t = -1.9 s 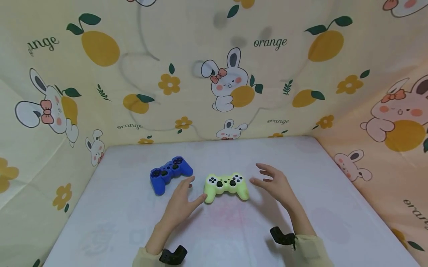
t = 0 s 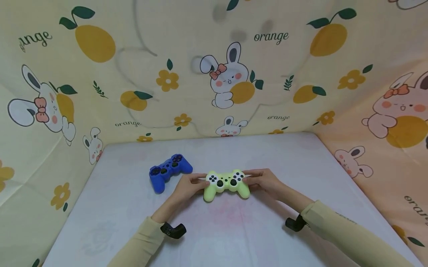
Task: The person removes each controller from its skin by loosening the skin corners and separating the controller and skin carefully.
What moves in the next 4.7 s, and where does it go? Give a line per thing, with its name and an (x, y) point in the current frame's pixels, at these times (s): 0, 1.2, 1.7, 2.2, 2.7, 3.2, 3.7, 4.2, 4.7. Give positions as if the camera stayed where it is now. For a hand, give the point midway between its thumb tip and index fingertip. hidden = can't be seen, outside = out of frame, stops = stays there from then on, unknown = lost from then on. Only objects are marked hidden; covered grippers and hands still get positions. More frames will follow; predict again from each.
white game controller in light green silicone skin: (226, 182) (227, 187) (229, 188) (228, 188) (228, 190) (229, 194) stops
left hand: (213, 180) (213, 187) (214, 188) (213, 188) (217, 185) (224, 188) (227, 191) (228, 191) (232, 193)
right hand: (246, 177) (249, 184) (249, 187) (247, 182) (248, 183) (246, 183) (242, 189) stops

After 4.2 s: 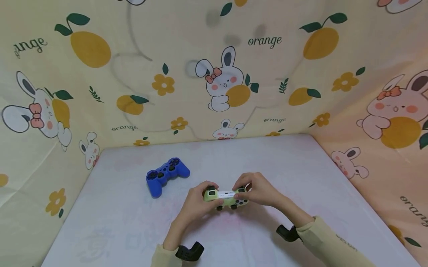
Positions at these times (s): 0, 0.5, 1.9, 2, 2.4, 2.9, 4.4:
left hand: (225, 194) (229, 196) (230, 196) (230, 196) (229, 197) (230, 197) (232, 200)
right hand: (237, 195) (237, 194) (241, 185) (243, 185) (247, 184) (245, 186) (250, 194)

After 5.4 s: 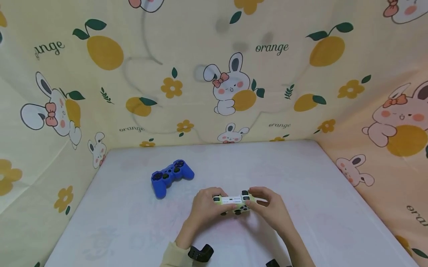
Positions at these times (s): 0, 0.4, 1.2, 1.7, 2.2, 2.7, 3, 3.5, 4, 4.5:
left hand: (236, 203) (236, 204) (236, 203) (229, 198) (228, 201) (229, 199) (231, 195) (229, 201) (230, 198) (227, 195)

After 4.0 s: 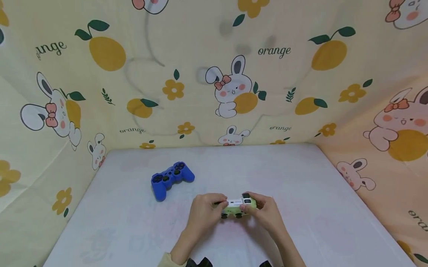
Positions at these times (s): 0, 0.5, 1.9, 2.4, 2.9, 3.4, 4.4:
left hand: (231, 201) (229, 198) (214, 189) (216, 196) (221, 201) (216, 205) (220, 200)

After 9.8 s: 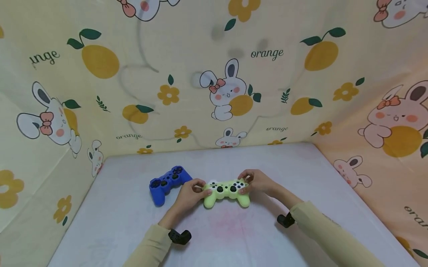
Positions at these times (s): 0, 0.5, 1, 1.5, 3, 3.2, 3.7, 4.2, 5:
right hand: (242, 186) (243, 187) (244, 188) (244, 187) (246, 190) stops

